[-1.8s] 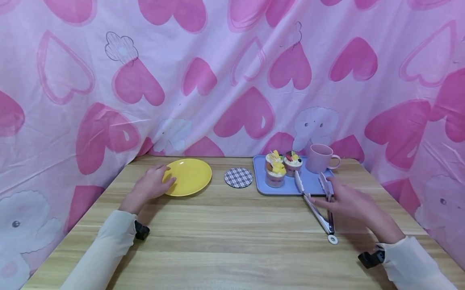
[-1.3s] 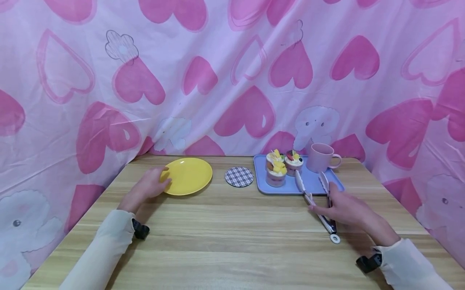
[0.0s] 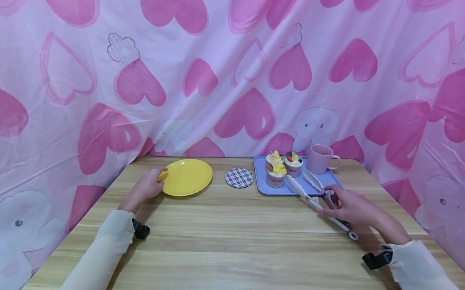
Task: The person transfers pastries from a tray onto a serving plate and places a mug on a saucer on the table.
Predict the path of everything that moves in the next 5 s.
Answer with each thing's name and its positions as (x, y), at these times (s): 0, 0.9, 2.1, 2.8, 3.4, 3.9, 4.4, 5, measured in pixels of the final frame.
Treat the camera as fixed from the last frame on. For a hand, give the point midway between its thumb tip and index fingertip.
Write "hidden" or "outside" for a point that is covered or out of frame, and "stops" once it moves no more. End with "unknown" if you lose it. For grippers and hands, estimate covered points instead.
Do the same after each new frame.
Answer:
metal tongs with white tips: (322, 202) (314, 202) (308, 194) (304, 191) (304, 189) (301, 188) (296, 188) (293, 189)
cupcake with yellow fruit topping: (275, 176) (275, 176) (275, 176) (275, 176) (276, 174) (273, 174) (267, 174) (265, 174)
right hand: (324, 202) (319, 205) (316, 196) (311, 192) (311, 190) (310, 189) (305, 190) (301, 191)

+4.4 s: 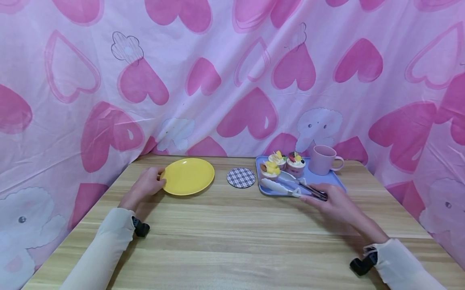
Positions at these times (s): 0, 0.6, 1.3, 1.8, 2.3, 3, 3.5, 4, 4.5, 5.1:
metal tongs with white tips: (299, 189) (295, 190) (289, 189) (282, 188) (279, 187) (270, 186) (260, 184) (255, 183) (252, 182) (244, 182)
cupcake with yellow fruit topping: (270, 174) (267, 175) (262, 174) (256, 173) (252, 171) (244, 170) (234, 170) (230, 169) (228, 168) (220, 170)
right hand: (307, 191) (303, 192) (298, 191) (291, 190) (287, 190) (277, 188) (267, 186) (260, 186) (258, 184) (250, 185)

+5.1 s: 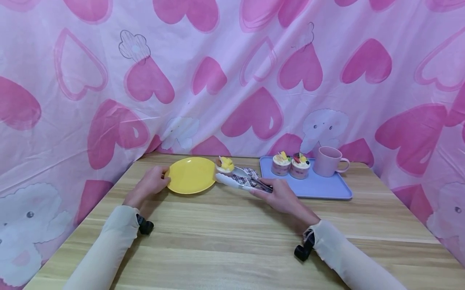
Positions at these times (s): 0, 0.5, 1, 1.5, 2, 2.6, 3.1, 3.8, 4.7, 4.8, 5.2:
metal tongs with white tips: (248, 182) (246, 181) (241, 180) (235, 177) (227, 177) (224, 175) (221, 174) (216, 173) (215, 174) (216, 174) (219, 175)
cupcake with yellow fruit topping: (225, 169) (223, 168) (218, 166) (213, 163) (206, 164) (203, 163) (201, 163) (196, 162) stops
right hand: (254, 186) (252, 184) (247, 183) (241, 179) (232, 180) (228, 180) (225, 181) (220, 182) (220, 185) (221, 184) (224, 182)

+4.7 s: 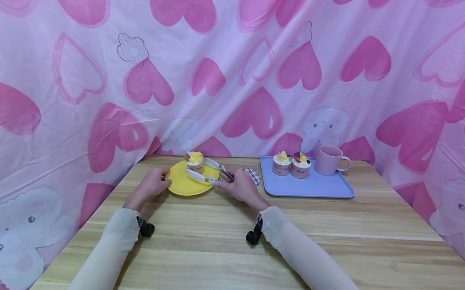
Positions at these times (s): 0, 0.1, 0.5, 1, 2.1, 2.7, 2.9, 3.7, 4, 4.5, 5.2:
metal tongs with white tips: (215, 175) (216, 175) (219, 175) (225, 175) (237, 172) (240, 172) (242, 172) (249, 171) (254, 172) (270, 173) (284, 172)
right hand: (221, 186) (221, 185) (224, 183) (228, 181) (239, 177) (244, 177) (245, 176) (254, 174) (257, 175) (274, 176) (289, 176)

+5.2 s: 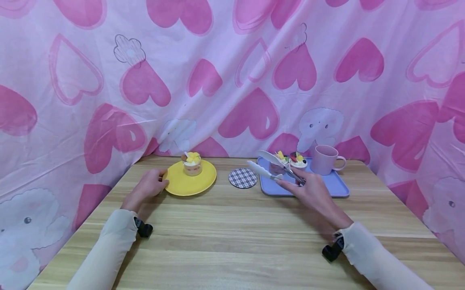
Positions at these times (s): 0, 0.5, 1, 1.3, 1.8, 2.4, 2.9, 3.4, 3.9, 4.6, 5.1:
metal tongs with white tips: (280, 172) (291, 168) (298, 166) (302, 164) (309, 163) (315, 167) (318, 171) (319, 174) stops
right hand: (286, 176) (296, 172) (304, 169) (308, 168) (314, 167) (321, 170) (324, 173) (325, 175) (327, 178) stops

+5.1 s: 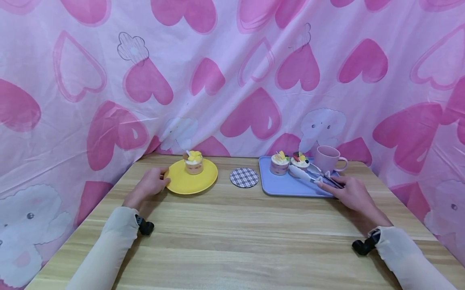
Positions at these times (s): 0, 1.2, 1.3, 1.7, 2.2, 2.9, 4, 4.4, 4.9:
metal tongs with white tips: (321, 177) (324, 172) (324, 171) (324, 170) (324, 168) (321, 165) (310, 165) (302, 167) (294, 170)
cupcake with berries and chocolate: (299, 164) (303, 157) (303, 157) (305, 154) (305, 151) (302, 149) (289, 148) (281, 151) (272, 155)
right hand: (328, 181) (331, 176) (331, 175) (332, 173) (332, 171) (330, 169) (318, 169) (311, 171) (302, 174)

